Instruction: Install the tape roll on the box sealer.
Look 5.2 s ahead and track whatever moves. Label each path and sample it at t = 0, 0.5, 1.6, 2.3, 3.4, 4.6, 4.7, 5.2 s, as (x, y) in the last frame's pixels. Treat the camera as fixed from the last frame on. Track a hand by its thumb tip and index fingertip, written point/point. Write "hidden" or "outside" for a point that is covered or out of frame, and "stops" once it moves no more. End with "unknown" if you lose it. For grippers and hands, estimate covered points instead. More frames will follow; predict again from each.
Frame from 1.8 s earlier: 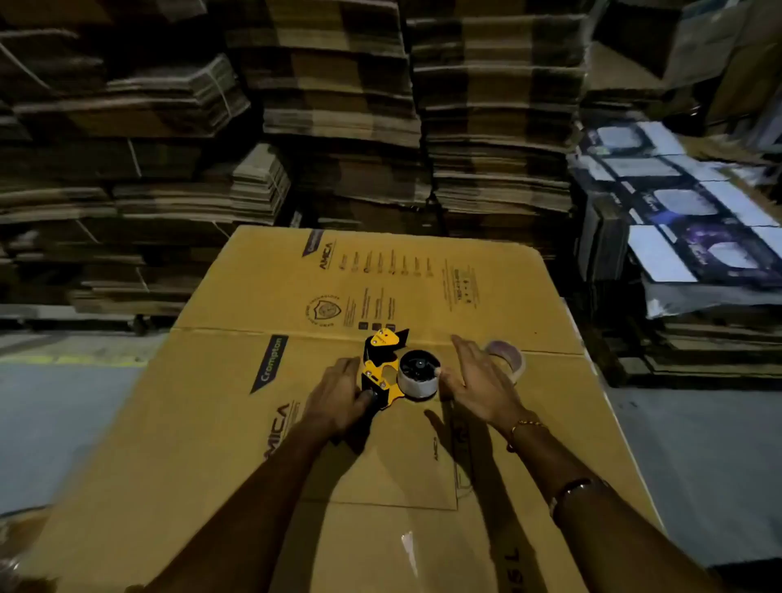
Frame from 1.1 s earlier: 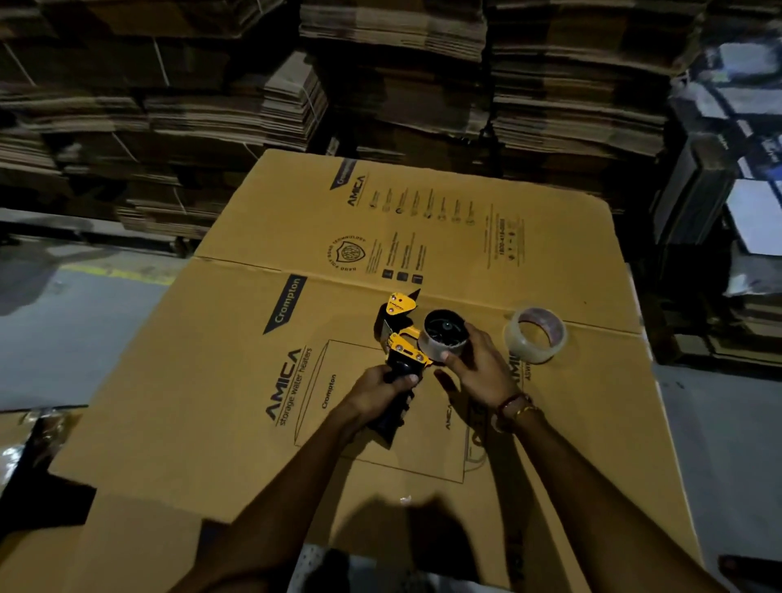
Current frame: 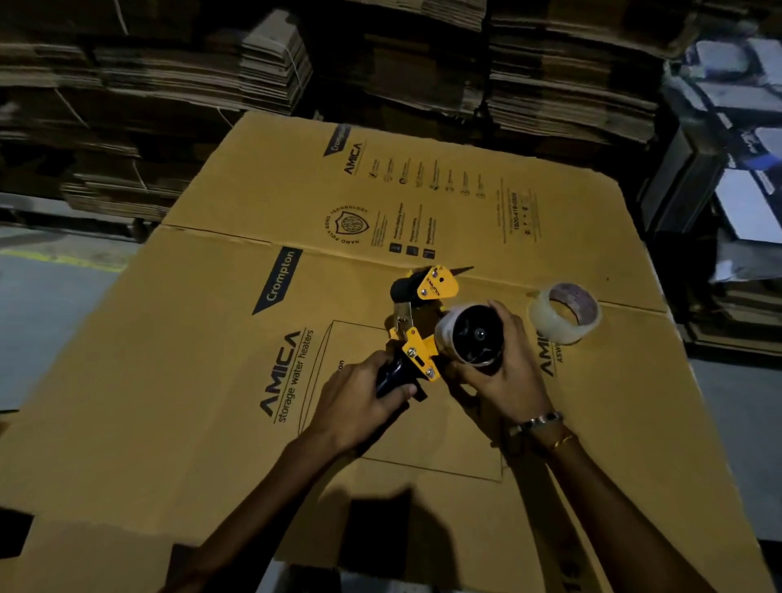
yellow and black tape dispenser: (422, 340) (419, 371) (446, 456) (474, 502) (480, 499) (409, 443) (402, 437) (401, 442)
thin white tape roll: (470, 335) (475, 367) (501, 467) (532, 509) hidden (463, 449) (459, 445) (456, 429)
left hand: (413, 383)/(399, 355) (411, 396)/(403, 365) (434, 465)/(412, 437) (457, 499)/(433, 466) (431, 481)/(426, 455) (389, 463)/(389, 435) (388, 452)/(379, 434) (416, 437)/(383, 365)
right hand: (454, 364)/(489, 303) (456, 382)/(490, 314) (495, 448)/(511, 400) (482, 478)/(484, 444) (484, 498)/(487, 479) (468, 451)/(448, 400) (462, 449)/(445, 396) (456, 442)/(491, 361)

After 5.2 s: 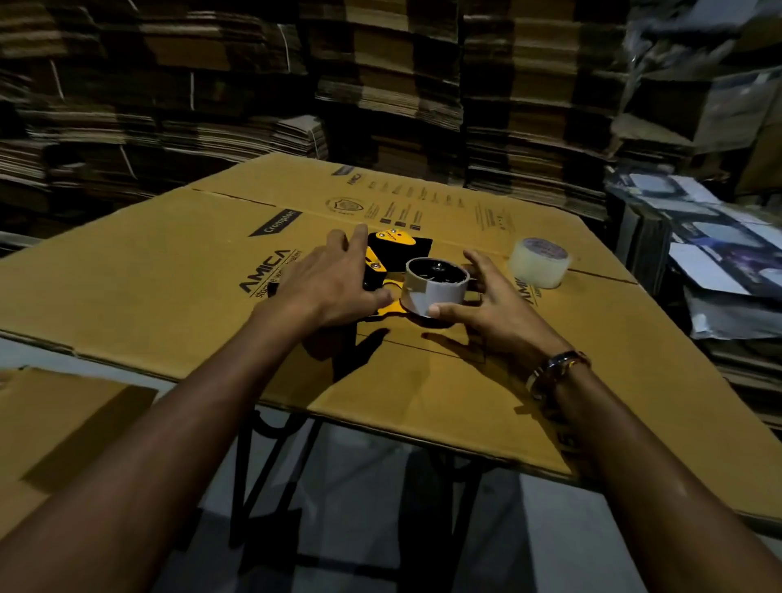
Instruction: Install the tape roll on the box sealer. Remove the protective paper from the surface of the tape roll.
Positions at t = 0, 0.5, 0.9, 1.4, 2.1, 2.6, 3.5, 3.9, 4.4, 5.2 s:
thin white tape roll: (435, 287) (431, 282) (430, 272) (433, 268) (475, 228) (481, 266) (486, 289) (473, 289) (444, 280) (451, 282)
left hand: (394, 291)/(367, 220) (388, 301)/(361, 232) (387, 298)/(363, 233) (390, 299)/(363, 230) (392, 291)/(367, 224) (478, 256)/(460, 222) (466, 268)/(481, 234) (472, 280)/(471, 229) (407, 241)/(436, 262) (418, 277)/(421, 268)
right hand: (435, 308)/(468, 246) (418, 299)/(440, 258) (412, 291)/(441, 244) (417, 290)/(442, 232) (509, 217)/(467, 212) (505, 279)/(487, 234) (499, 332)/(499, 248) (499, 292)/(488, 312) (477, 303)/(470, 313) (467, 312)/(458, 315)

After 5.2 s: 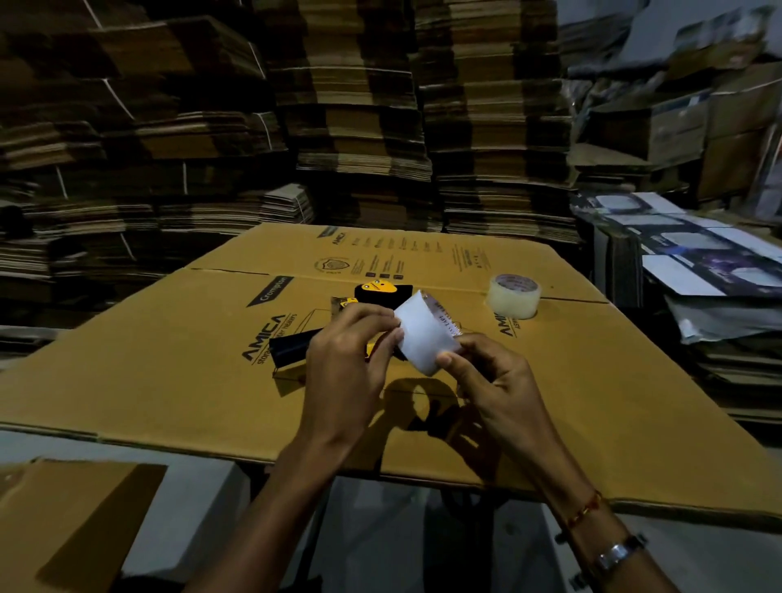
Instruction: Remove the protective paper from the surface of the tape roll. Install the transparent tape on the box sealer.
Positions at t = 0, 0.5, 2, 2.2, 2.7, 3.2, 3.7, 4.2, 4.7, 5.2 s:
thin white tape roll: (426, 331) (438, 322) (467, 360) (508, 351) (579, 360) stops
thick transparent tape roll: (513, 296) (513, 296) (513, 296) (513, 296) (513, 296) (513, 296) (516, 295) (521, 303) (495, 301) (440, 325)
left hand: (397, 332)/(398, 323) (421, 338)/(416, 340) (485, 370)/(459, 306) (525, 370)/(504, 305) (566, 392)/(553, 311) (507, 333)/(522, 330) (490, 311)/(498, 311) (490, 314)/(489, 308) (491, 328)/(461, 291) (455, 371)/(399, 277)
right hand: (442, 356)/(435, 360) (459, 347)/(448, 350) (492, 344)/(500, 374) (532, 342)/(530, 341) (572, 374)/(585, 316) (586, 336)/(597, 298) (520, 304)/(529, 285) (511, 302)/(533, 308) (530, 306)/(520, 318) (486, 356)/(457, 322)

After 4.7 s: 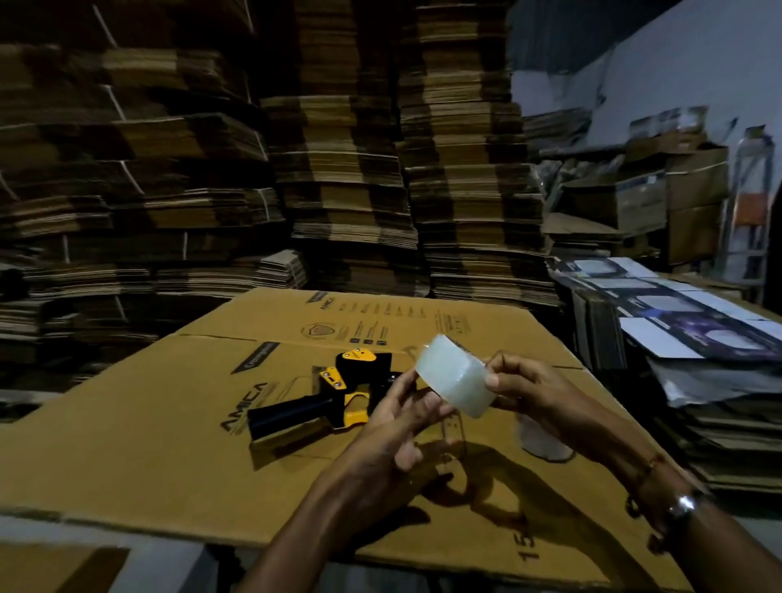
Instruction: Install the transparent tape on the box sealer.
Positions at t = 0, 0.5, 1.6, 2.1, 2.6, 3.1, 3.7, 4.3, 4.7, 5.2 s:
thick transparent tape roll: (457, 375) (400, 402) (435, 414) (439, 423) (438, 432) (458, 457) (458, 447) (454, 443) (443, 428) (402, 362)
left hand: (450, 403)/(430, 364) (413, 447)/(367, 354) (378, 387)/(376, 389) (407, 433)/(401, 433) (389, 409)/(390, 421) (359, 369)/(366, 381) (370, 378)/(375, 391) (421, 424)/(413, 439) (395, 417)/(393, 421) (333, 358)/(337, 360)
right hand: (486, 381)/(483, 390) (439, 433)/(419, 397) (436, 432)/(429, 410) (437, 442)/(438, 443) (450, 462)/(446, 445) (462, 458)/(460, 468) (461, 440)/(455, 457) (445, 448)/(460, 457) (431, 435)/(456, 445) (397, 360)/(421, 375)

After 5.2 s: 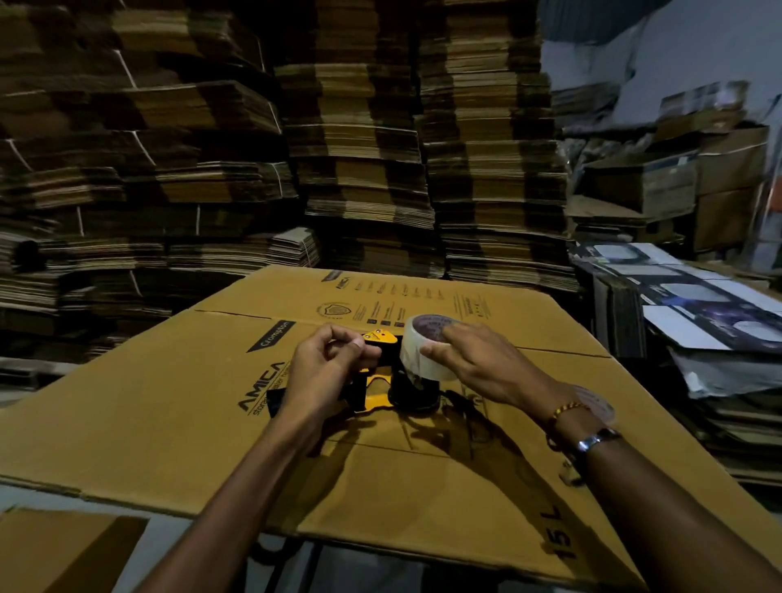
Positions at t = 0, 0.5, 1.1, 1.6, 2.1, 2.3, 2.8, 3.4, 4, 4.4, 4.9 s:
yellow and black tape dispenser: (373, 379) (357, 375) (350, 379) (353, 383) (371, 407) (384, 422) (411, 434) (415, 429) (430, 422) (433, 426) (430, 430)
thick transparent tape roll: (430, 346) (413, 359) (413, 370) (415, 388) (414, 389) (417, 386) (415, 385) (417, 381) stops
left hand: (358, 340)/(362, 342) (363, 390)/(352, 347) (360, 390)/(352, 337) (360, 391)/(350, 339) (383, 423)/(348, 357) (410, 444)/(360, 374) (493, 466)/(416, 396) (418, 380)/(389, 366) (401, 396)/(385, 390) (401, 414)/(396, 408) (398, 408)/(395, 398)
right hand: (426, 344)/(449, 360) (409, 355)/(427, 364) (406, 371)/(415, 327) (405, 398)/(412, 351) (433, 398)/(435, 395) (424, 401)/(431, 402) (429, 399)/(430, 399) (433, 419)/(430, 394) (440, 410)/(438, 388) (440, 409)/(438, 387) (431, 424)/(424, 379)

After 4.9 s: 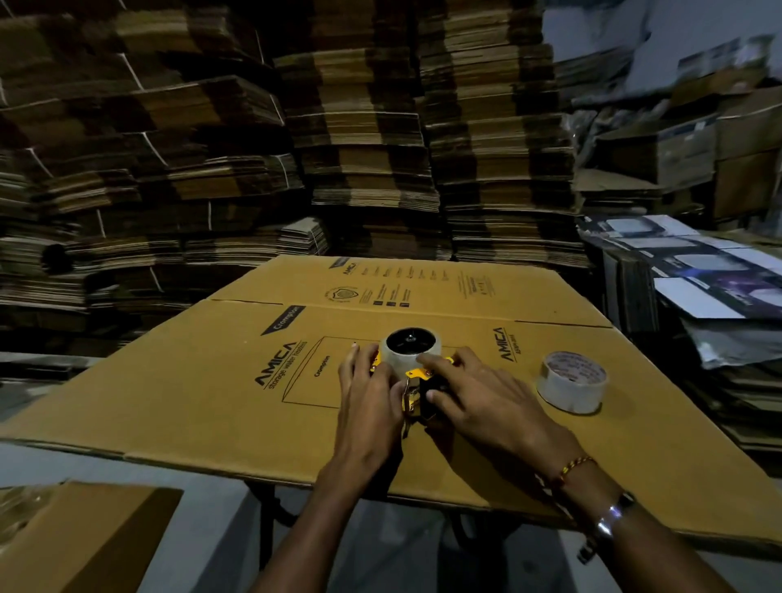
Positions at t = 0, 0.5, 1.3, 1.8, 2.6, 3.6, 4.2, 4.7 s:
yellow and black tape dispenser: (414, 381) (412, 381) (404, 382) (398, 384) (398, 386) (398, 385) (397, 386) (404, 381)
thick transparent tape roll: (411, 350) (409, 351) (407, 352) (401, 353) (400, 353) (399, 353) (396, 352) (390, 345)
left hand: (398, 376)/(396, 368) (389, 386)/(386, 398) (357, 396)/(366, 394) (376, 398)/(375, 398) (356, 413)/(355, 421) (349, 410)/(345, 418) (323, 412)/(318, 420) (339, 404)/(333, 411)
right hand: (428, 388)/(420, 348) (429, 393)/(418, 352) (426, 394)/(408, 350) (417, 391)/(399, 364) (417, 389)/(400, 368) (417, 388)/(398, 370) (419, 387)/(397, 369) (434, 373)/(408, 367)

